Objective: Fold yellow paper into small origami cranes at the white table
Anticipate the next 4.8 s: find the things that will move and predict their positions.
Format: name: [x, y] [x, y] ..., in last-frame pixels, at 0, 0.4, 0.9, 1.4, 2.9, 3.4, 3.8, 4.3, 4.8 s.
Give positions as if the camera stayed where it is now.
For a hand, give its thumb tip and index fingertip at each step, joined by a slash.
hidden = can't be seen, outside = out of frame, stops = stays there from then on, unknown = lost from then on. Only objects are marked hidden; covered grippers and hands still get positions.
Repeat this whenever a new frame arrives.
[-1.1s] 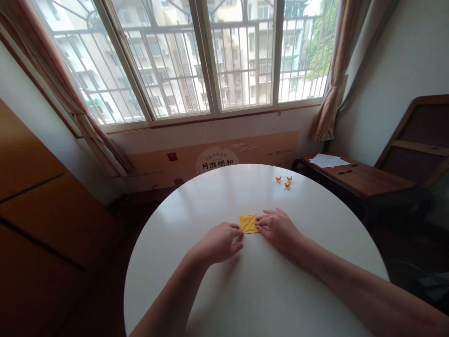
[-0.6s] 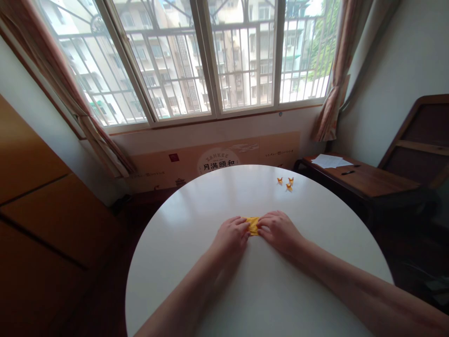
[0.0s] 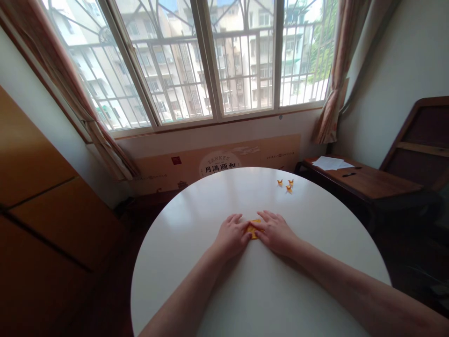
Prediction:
creased yellow paper square: [253, 229] [252, 229] [251, 229] [252, 228] [172, 218] [172, 220] [171, 217] stops
left hand: [251, 233]/[252, 225] [247, 233]/[246, 220] [248, 240]/[251, 227] [246, 244]/[245, 231] [181, 226]/[178, 216] [174, 216]/[170, 213] [176, 221]/[173, 213] [178, 224]/[172, 215] [217, 206]/[217, 208]
right hand: [257, 231]/[251, 224] [258, 230]/[255, 218] [259, 230]/[256, 216] [261, 226]/[257, 215] [266, 221]/[267, 209] [267, 222]/[268, 210] [266, 221]/[267, 209] stops

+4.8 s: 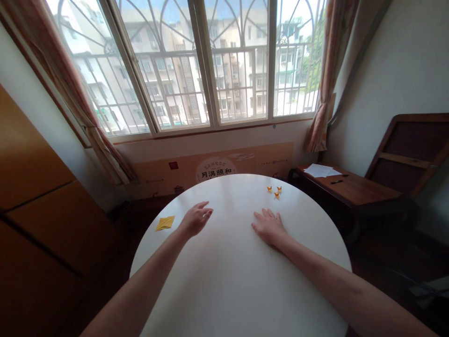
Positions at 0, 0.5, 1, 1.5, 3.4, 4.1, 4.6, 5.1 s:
small yellow origami crane: [277, 195] [277, 195] [277, 195] [277, 195] hidden [250, 225] [250, 230] [249, 229]
left hand: [211, 212]/[211, 213] [243, 234]/[239, 241] [243, 236]/[238, 243] [242, 234]/[236, 242] [241, 230]/[237, 237] [242, 227]/[245, 222] [244, 229]/[249, 229] [243, 226]/[248, 229]
right hand: [254, 224]/[256, 214] [268, 206]/[268, 206] [279, 195]/[277, 195] [280, 197]/[279, 189] unknown

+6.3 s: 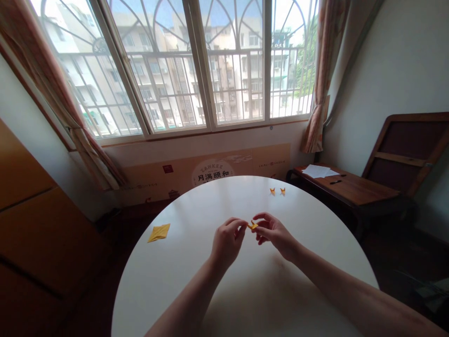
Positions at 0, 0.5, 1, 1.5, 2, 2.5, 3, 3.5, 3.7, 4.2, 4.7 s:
small yellow origami crane: [253, 227] [253, 228] [255, 233] [254, 236] [255, 232] [255, 238] [255, 239] [254, 238] [253, 237] [251, 232] [250, 228]
left hand: [245, 226]/[248, 227] [245, 226]/[249, 228] [247, 228]/[251, 231] [249, 229]/[252, 229] [249, 232]/[253, 232] [251, 235]/[255, 238] [250, 237]/[255, 240] [250, 234]/[252, 238] [248, 233]/[250, 238] [250, 232]/[250, 237] [246, 227]/[247, 229]
right hand: [253, 229]/[253, 221] [255, 231]/[252, 220] [254, 228]/[252, 229] [252, 232]/[252, 235] [255, 230]/[255, 232] [255, 234]/[254, 236] [255, 231]/[257, 233] [255, 233]/[256, 232] [256, 232]/[256, 234] [256, 230]/[256, 232] [257, 225]/[255, 224]

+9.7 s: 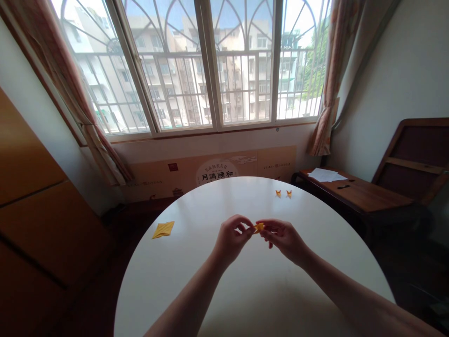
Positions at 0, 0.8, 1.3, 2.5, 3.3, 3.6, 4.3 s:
left hand: [255, 229]/[252, 229] [255, 227]/[255, 230] [254, 224]/[255, 229] [249, 220]/[249, 223] [254, 219]/[253, 231] [264, 230]/[260, 232] [257, 231]/[258, 232]
right hand: [260, 232]/[255, 226] [261, 232]/[257, 227] [262, 230]/[259, 224] [260, 230]/[260, 235] [262, 226]/[262, 231] [262, 228]/[260, 230] [266, 224]/[262, 223]

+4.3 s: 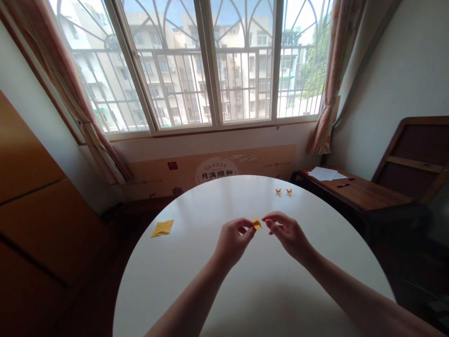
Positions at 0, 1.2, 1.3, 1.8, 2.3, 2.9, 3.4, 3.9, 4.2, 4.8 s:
right hand: [265, 222]/[261, 221] [264, 226]/[264, 230] [264, 226]/[264, 230] [263, 227]/[261, 223] [263, 228]/[261, 225] [262, 231]/[256, 224] [261, 228]/[261, 225] [261, 230]/[261, 232] stops

